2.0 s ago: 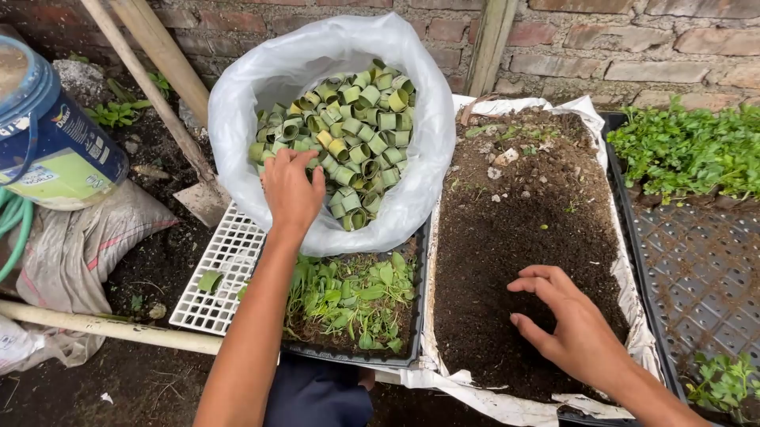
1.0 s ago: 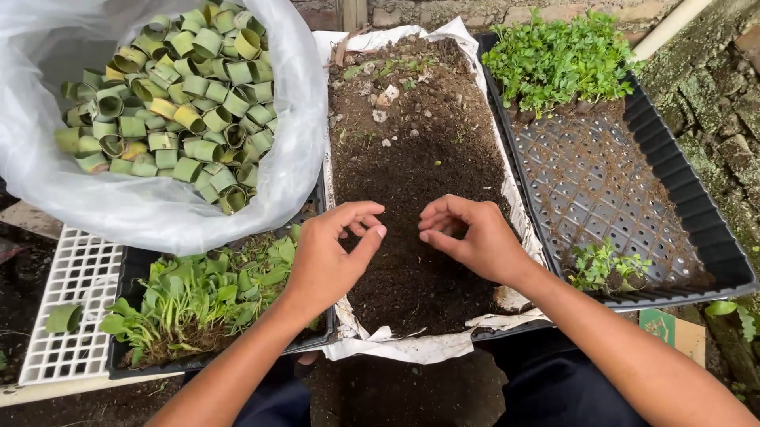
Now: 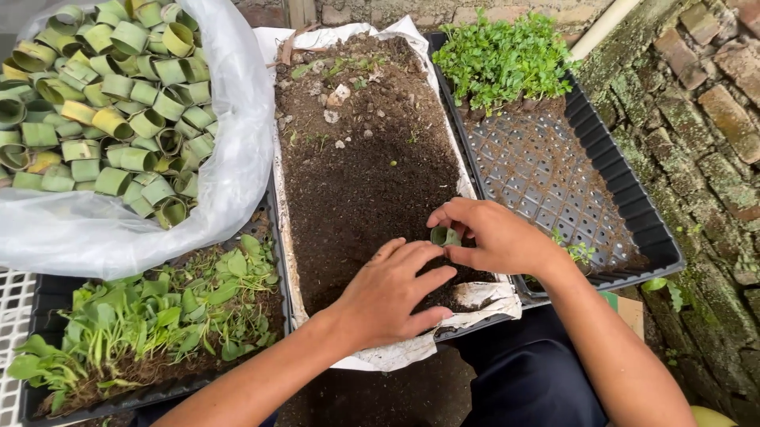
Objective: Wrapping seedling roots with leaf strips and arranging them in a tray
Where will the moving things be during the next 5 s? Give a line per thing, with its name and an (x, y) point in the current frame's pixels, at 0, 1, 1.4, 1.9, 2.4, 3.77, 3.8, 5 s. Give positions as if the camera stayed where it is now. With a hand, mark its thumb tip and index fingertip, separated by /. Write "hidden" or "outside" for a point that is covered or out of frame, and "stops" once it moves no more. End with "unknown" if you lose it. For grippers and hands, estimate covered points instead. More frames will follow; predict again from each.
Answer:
rolled green leaf ring: (445, 236) (417, 248) (372, 262) (372, 263) (363, 260) (368, 262) stops
left hand: (451, 308)/(450, 274) (370, 262)/(368, 250) (344, 242)/(346, 237) (349, 252)/(348, 252) (339, 253)/(343, 250) (355, 265)/(356, 266) (354, 265)/(355, 267) (253, 259)/(267, 247)
right hand: (445, 252)/(436, 228) (425, 262)/(417, 243) (381, 272)/(372, 253) (374, 284)/(363, 254) (371, 279)/(359, 248) (373, 281)/(364, 255) (373, 281)/(363, 255) (387, 280)/(367, 238)

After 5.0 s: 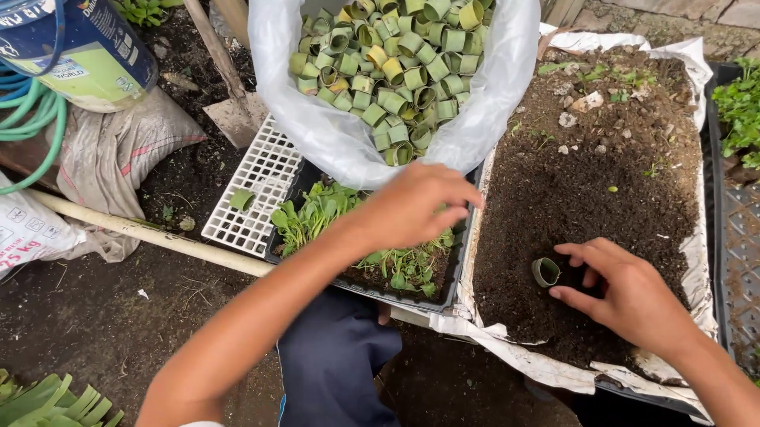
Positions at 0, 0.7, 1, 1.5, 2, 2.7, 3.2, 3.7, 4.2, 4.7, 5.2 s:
broad-leaved seedling: hidden hidden hidden hidden (313, 206) (295, 217) (312, 196) (289, 171) (301, 179) (355, 155) (591, 233)
left hand: (468, 217)/(482, 212) (339, 235)/(331, 240) (317, 212)/(313, 221) (333, 202)/(338, 206) (323, 230)/(312, 223) (302, 219)/(299, 219) (310, 217)/(304, 221) (292, 186)/(289, 182) (306, 204)/(305, 180) (370, 181)/(362, 182) (594, 256)/(583, 251)
right hand: (559, 298)/(556, 249) (573, 285)/(568, 257) (571, 286)/(565, 257) (574, 286)/(567, 258) (576, 288)/(570, 261) (575, 289)/(569, 266) (576, 289)/(569, 266) (577, 290)/(570, 267) (579, 291)/(572, 269) (582, 268)/(580, 246) (571, 257)/(559, 257)

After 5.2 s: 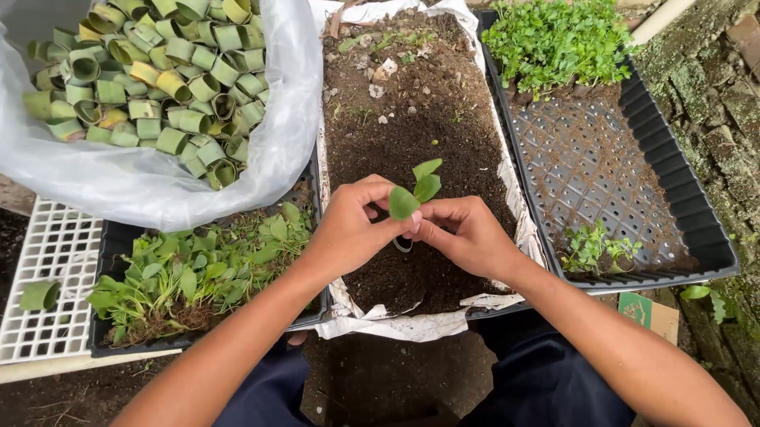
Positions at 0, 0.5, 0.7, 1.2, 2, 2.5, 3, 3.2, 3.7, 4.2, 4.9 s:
rolled green leaf ring: (403, 243) (402, 224) (390, 209) stops
broad-leaved seedling: (413, 197) (357, 169) (354, 167) (357, 171) (388, 185) (388, 184) (388, 182) (388, 183) (384, 181) (386, 183) (387, 187)
left hand: (422, 217)/(414, 215) (353, 185)/(356, 178) (353, 184)/(353, 177) (357, 188)/(359, 182) (384, 182)/(385, 183) (381, 191)/(380, 199) (379, 185)/(380, 195) (381, 188)/(382, 197) (383, 191)/(385, 199) stops
right hand: (407, 224)/(398, 228) (404, 238)/(394, 211) (396, 216)/(378, 194) (370, 213)/(384, 195) (388, 223)/(387, 199) (418, 231)/(422, 174) (409, 262)/(404, 233) (416, 259)/(399, 248) (402, 208)/(389, 181) (415, 222)/(394, 206) (424, 226)/(393, 206)

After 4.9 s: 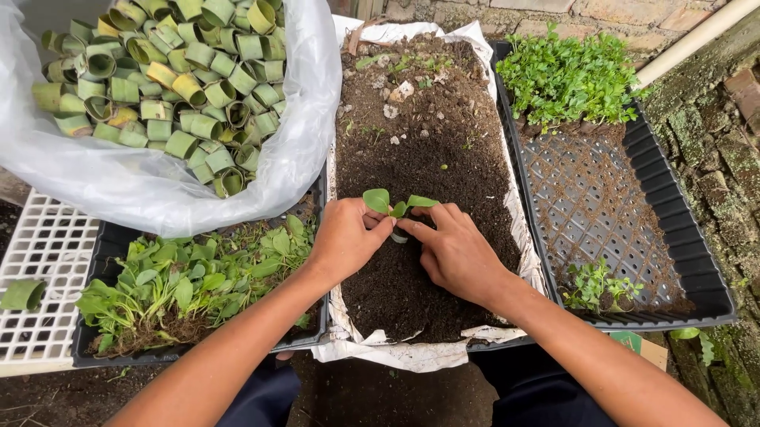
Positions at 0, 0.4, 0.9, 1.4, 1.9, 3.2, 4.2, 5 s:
rolled green leaf ring: (399, 235) (399, 235) (399, 235) (399, 235) (399, 235) (399, 235) (399, 235) (405, 251)
left hand: (390, 214)/(391, 224) (390, 216)/(392, 221) (382, 214)/(385, 214) (383, 217)/(387, 218) (393, 219)/(392, 220) (389, 211)/(391, 221) (388, 216)/(393, 215) (421, 238)/(401, 217)
right hand: (430, 249)/(401, 227) (430, 249)/(402, 229) (415, 287)/(423, 259) (420, 259)/(422, 256) (430, 293)/(434, 262) (432, 263)/(400, 232) (414, 249)/(402, 202) (408, 253)/(406, 222)

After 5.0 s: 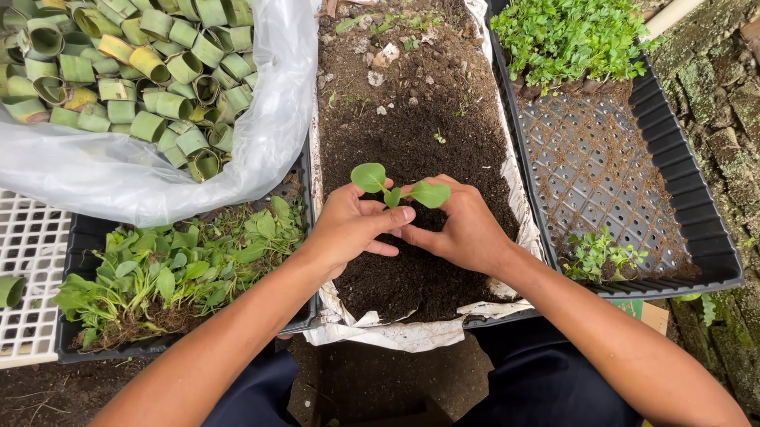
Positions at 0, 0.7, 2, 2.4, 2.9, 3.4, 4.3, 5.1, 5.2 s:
rolled green leaf ring: (398, 227) (402, 221) (667, 276) (665, 272) (665, 272) (665, 272) (665, 272) hidden hidden
broad-leaved seedling: (394, 192) (399, 196) (664, 271) (665, 276) (665, 276) (665, 276) (665, 276) hidden hidden
left hand: (414, 212)/(393, 191) (412, 210)/(392, 189) (398, 219)/(389, 187) (394, 223)/(386, 187) (371, 221)/(393, 193) (159, 136)/(137, 111) (412, 226)/(402, 198) (212, 180)/(216, 165) (178, 185)/(182, 171)
right hand: (401, 228)/(397, 196) (397, 232)/(400, 197) (669, 285)/(630, 255) (705, 227)/(664, 190) (425, 236)/(409, 216) (425, 257)/(415, 236) (407, 228)/(406, 197) (400, 233)/(395, 201) (404, 234)/(399, 199)

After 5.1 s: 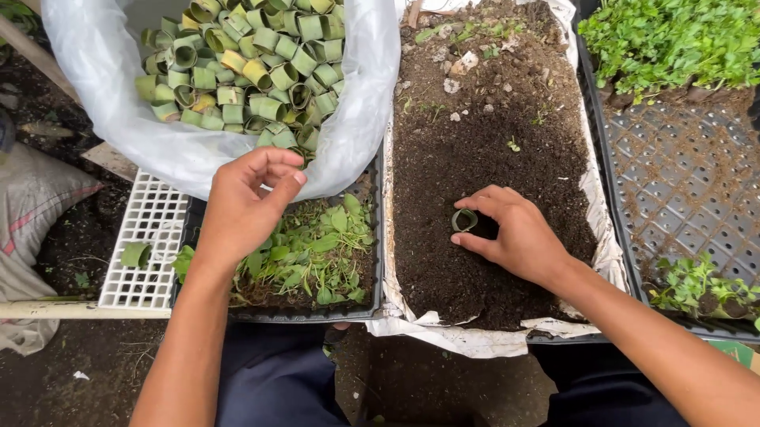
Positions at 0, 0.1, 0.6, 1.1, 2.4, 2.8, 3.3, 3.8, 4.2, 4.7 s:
small seedling with thin root: hidden hidden hidden hidden hidden hidden hidden (223, 247) (184, 192) (433, 197)
left hand: (295, 177)/(299, 163) (267, 179)/(271, 168) (235, 277)/(221, 276) (226, 273)/(222, 273) (202, 254)/(196, 238) (232, 257)/(234, 250) (235, 270)/(238, 256) (214, 250)/(214, 242) (197, 203)/(197, 199) (428, 200)/(436, 194)
right hand: (461, 239)/(458, 207) (465, 240)/(462, 205) (463, 244)/(459, 210) (463, 243)/(458, 212) (466, 241)/(463, 217) (465, 241)/(462, 217) (465, 240)/(463, 217) (467, 241)/(463, 218) (465, 241)/(463, 217) (494, 256)/(500, 220)

